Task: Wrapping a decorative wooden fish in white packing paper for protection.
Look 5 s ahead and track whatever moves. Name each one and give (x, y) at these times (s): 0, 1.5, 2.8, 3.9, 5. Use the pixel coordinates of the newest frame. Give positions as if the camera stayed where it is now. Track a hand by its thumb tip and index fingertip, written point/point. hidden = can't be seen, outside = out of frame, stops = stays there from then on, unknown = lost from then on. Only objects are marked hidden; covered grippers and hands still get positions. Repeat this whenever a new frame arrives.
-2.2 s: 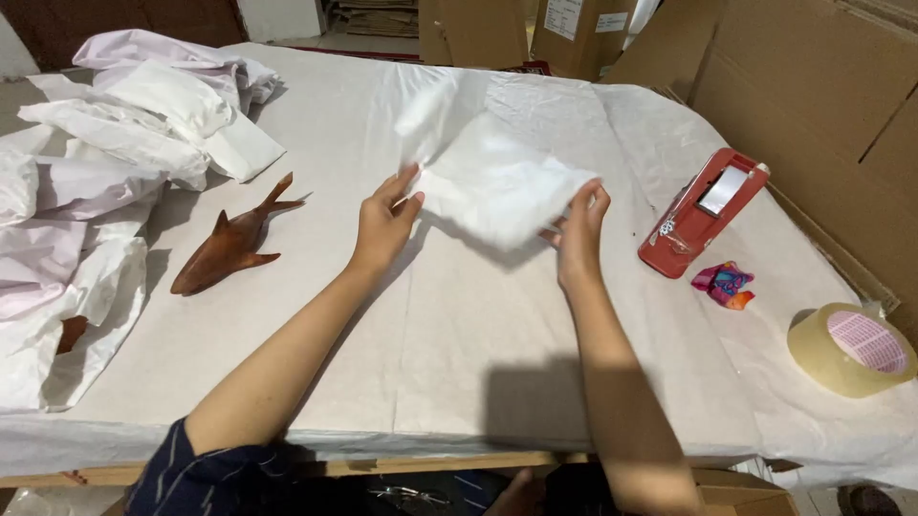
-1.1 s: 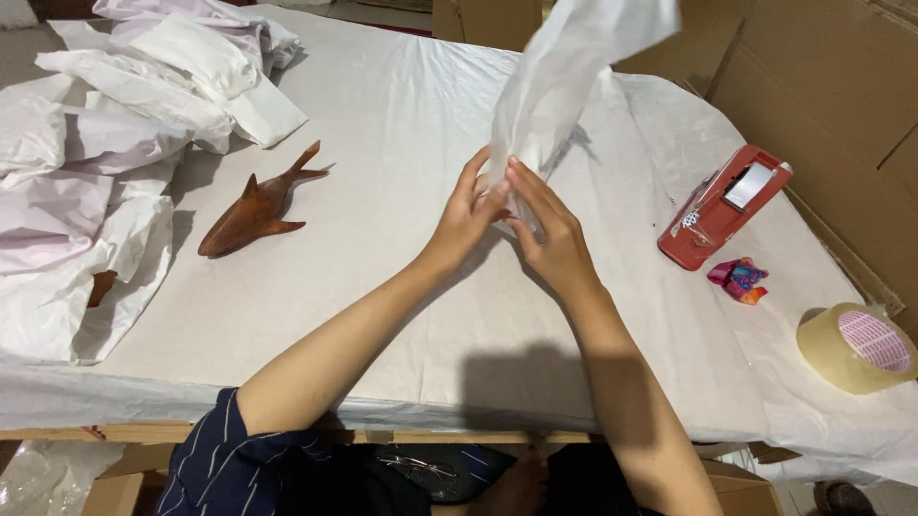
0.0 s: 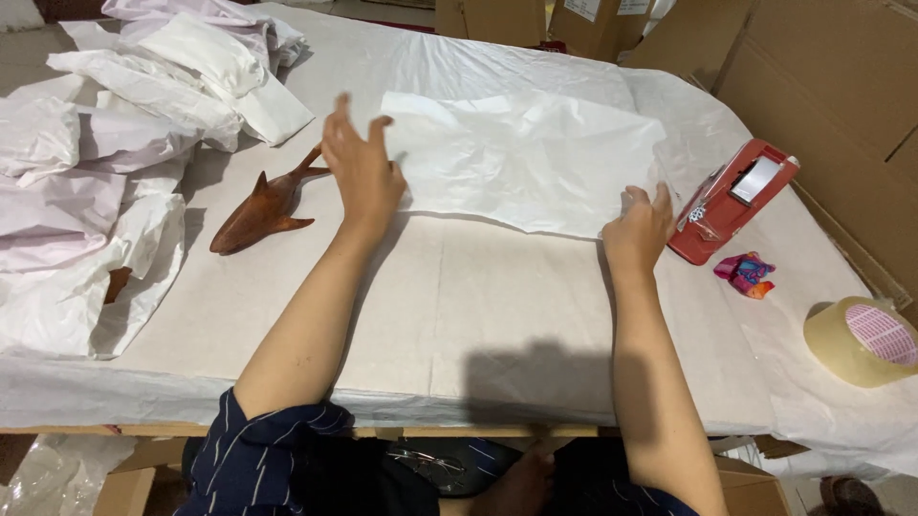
white packing paper sheet: (524, 163) (493, 192) (470, 235) stops
brown carved wooden fish: (264, 208) (264, 208) (452, 203) (473, 205) (474, 207)
left hand: (394, 159)/(386, 125) (348, 153)/(326, 106) (469, 191)/(456, 135) (447, 225)/(445, 196) (466, 218)/(475, 190)
right hand: (624, 219)/(628, 192) (533, 224)/(554, 202) (509, 231)/(520, 200) (531, 220)/(542, 201) (489, 304)/(494, 297)

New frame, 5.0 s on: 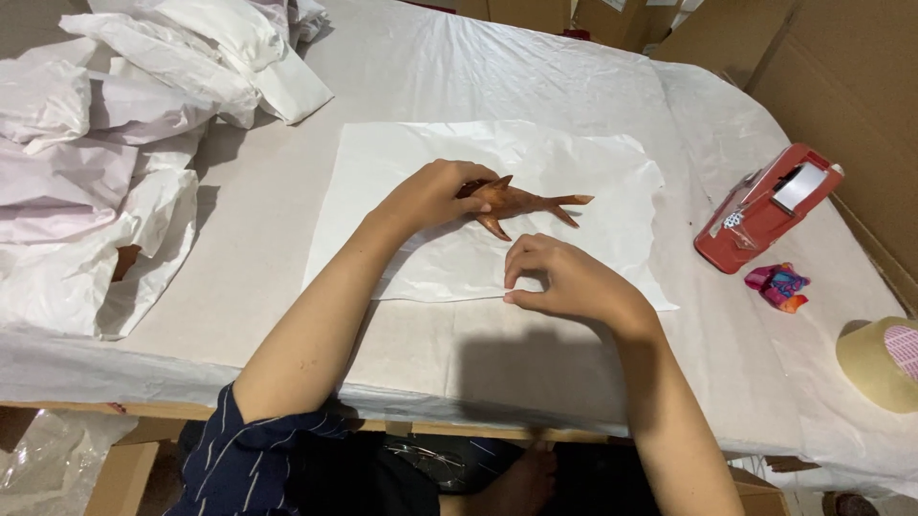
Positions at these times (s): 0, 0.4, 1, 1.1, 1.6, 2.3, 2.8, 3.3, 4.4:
white packing paper sheet: (485, 226) (489, 224) (492, 215) (491, 216) (491, 208) (509, 196) (516, 211) (510, 203) (486, 186)
left hand: (489, 211)/(499, 182) (493, 213)/(501, 183) (488, 221)/(497, 194) (488, 223)/(498, 196) (488, 230)/(500, 198) (452, 242)/(454, 226) (449, 228)/(466, 181) (432, 209)/(441, 203) (332, 104)/(334, 111)
right hand: (509, 304)/(514, 296) (510, 286)/(509, 287) (546, 286)/(546, 267) (568, 280)/(563, 266) (563, 260)/(565, 254) (577, 258)/(576, 243) (600, 243)/(603, 229) (601, 214)/(613, 212) (595, 215)/(609, 221)

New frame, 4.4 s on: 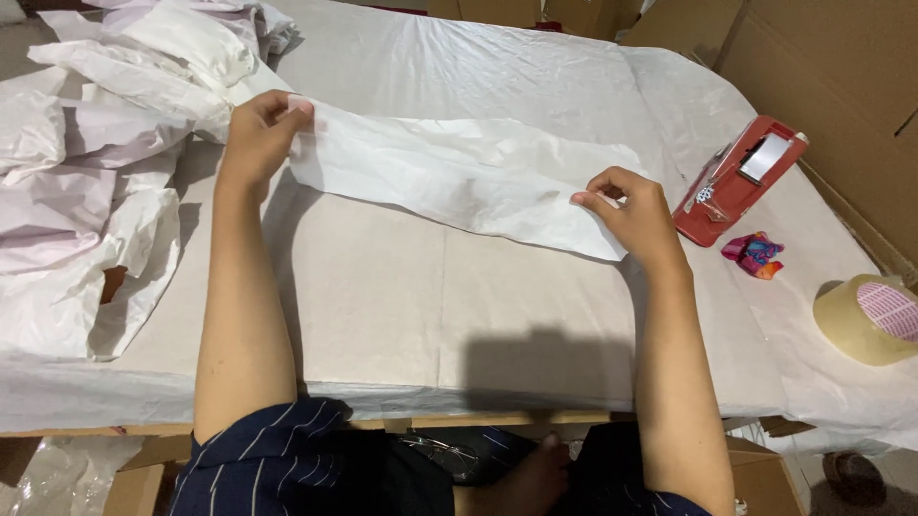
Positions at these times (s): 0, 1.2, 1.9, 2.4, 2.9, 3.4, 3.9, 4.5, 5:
white packing paper sheet: (466, 178) (481, 186) (490, 196) (489, 197) (493, 198) (492, 196) (496, 201) (498, 206) (495, 211)
brown carved wooden fish: hidden (470, 179) hidden hidden (495, 209) (506, 205) (490, 193) hidden hidden
left hand: (308, 108)/(310, 116) (486, 200)/(466, 194) (476, 217)/(473, 208) (478, 212)/(486, 195) (483, 228)/(485, 212) (487, 234)/(489, 215) (485, 212)/(485, 200) stops
right hand: (574, 196)/(588, 201) (572, 186)/(576, 195) (560, 205)/(569, 193) (562, 219)/(566, 205) (564, 211)/(555, 187) (553, 209)/(550, 198) (569, 199)/(565, 177) (555, 237)/(562, 219) (563, 233)/(571, 228)

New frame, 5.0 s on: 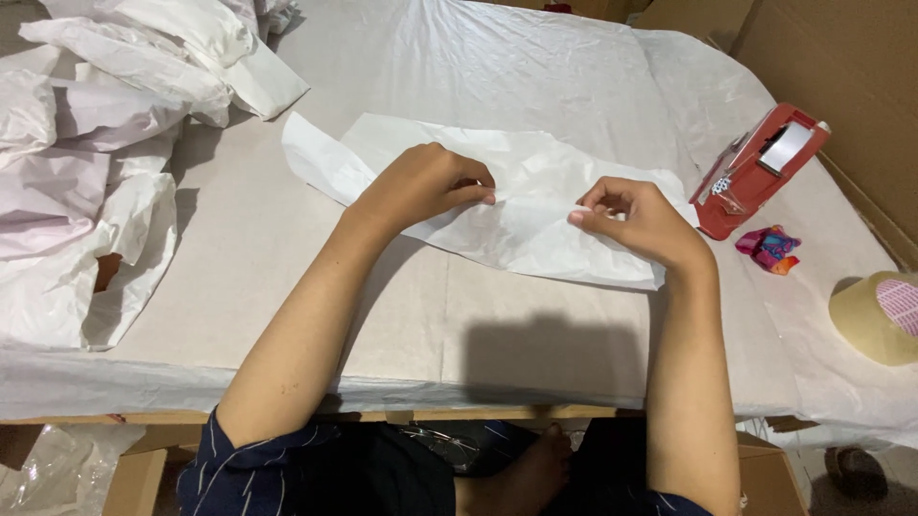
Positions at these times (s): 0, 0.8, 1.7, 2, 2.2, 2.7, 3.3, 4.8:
white packing paper sheet: (505, 201) (501, 202) (494, 193) (494, 191) (492, 194) (478, 187) (487, 192) (460, 174)
left hand: (490, 200)/(491, 192) (480, 201)/(466, 191) (337, 152)/(320, 175) (314, 142)/(314, 141) (313, 154)/(306, 151) (294, 154)/(283, 160) (523, 207)/(525, 198) (487, 198)/(510, 190)
right hand: (575, 224)/(583, 218) (594, 207)/(606, 200) (583, 207)/(603, 208) (590, 207)/(600, 200) (589, 206)/(599, 199) (589, 210)/(594, 202) (589, 210)/(592, 202) (512, 142)/(525, 126)

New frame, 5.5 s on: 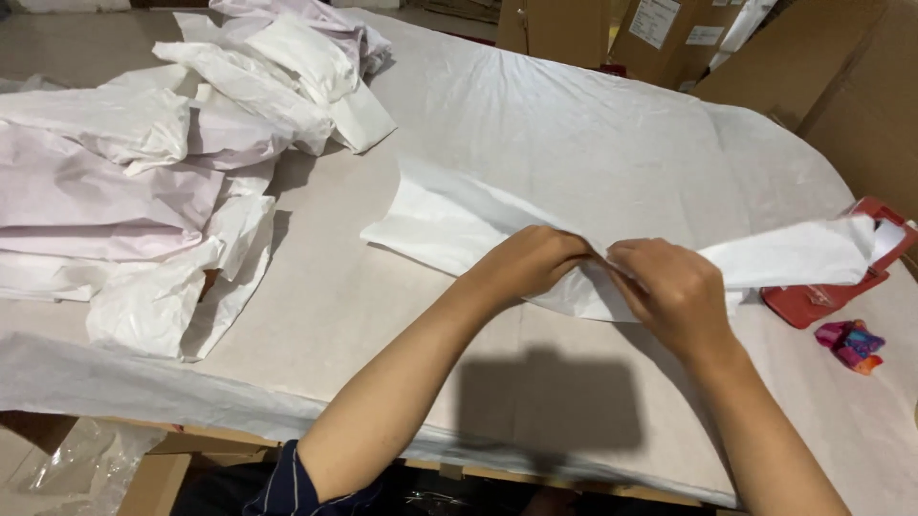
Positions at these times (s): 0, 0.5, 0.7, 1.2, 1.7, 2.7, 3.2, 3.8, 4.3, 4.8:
white packing paper sheet: (595, 265) (604, 268) (604, 271) (590, 279) (574, 276) (569, 275) (565, 283) (566, 280) (558, 270) (546, 279)
left hand: (584, 261)/(592, 263) (600, 261)/(602, 245) (592, 265)/(590, 252) (540, 258)/(541, 243) (410, 178)/(414, 115) (507, 278)/(536, 259) (548, 333)/(516, 316) (587, 263)/(571, 258) (571, 250)/(557, 240) (578, 266)/(572, 252)
right hand: (607, 262)/(608, 260) (628, 250)/(638, 253) (622, 262)/(631, 261) (594, 299)/(600, 298) (585, 305)/(595, 298) (596, 296)/(576, 282) (590, 299)/(589, 294) (618, 287)/(613, 267) (768, 250)/(796, 243) (693, 272)/(708, 244)

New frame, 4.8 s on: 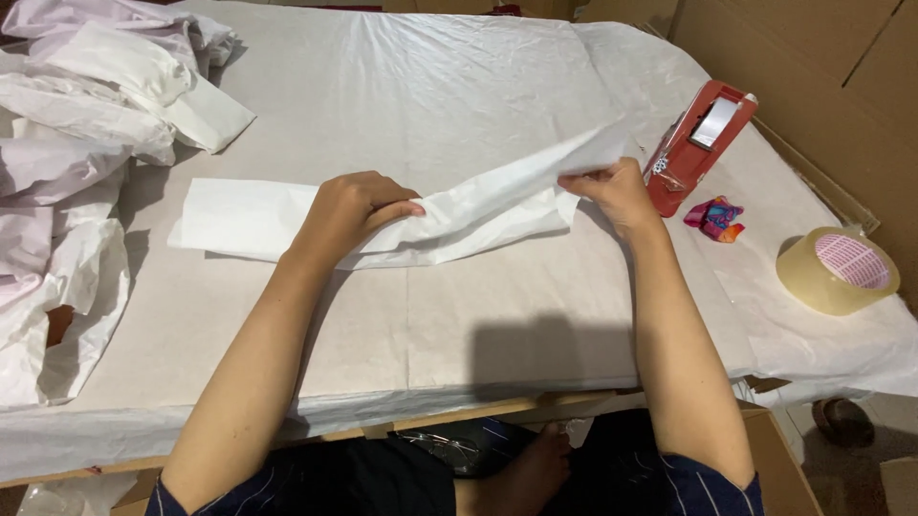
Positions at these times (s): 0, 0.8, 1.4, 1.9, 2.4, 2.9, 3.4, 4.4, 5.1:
white packing paper sheet: (419, 229) (421, 217) (427, 212) (440, 220) (453, 235) (450, 232) (455, 224) (372, 204) (376, 215)
left hand: (426, 208)/(421, 196) (433, 216)/(422, 186) (436, 240)/(420, 186) (456, 257)/(440, 190) (391, 262)/(381, 222) (255, 158)/(241, 152) (441, 231)/(441, 190) (350, 204)/(370, 175) (360, 212)/(383, 185)
right hand: (561, 188)/(568, 158) (508, 208)/(515, 171) (558, 198)/(554, 209) (469, 214)/(465, 186) (444, 232)/(447, 203) (445, 226)/(450, 201) (479, 231)/(484, 194) (544, 215)/(541, 197) (463, 237)/(464, 198)

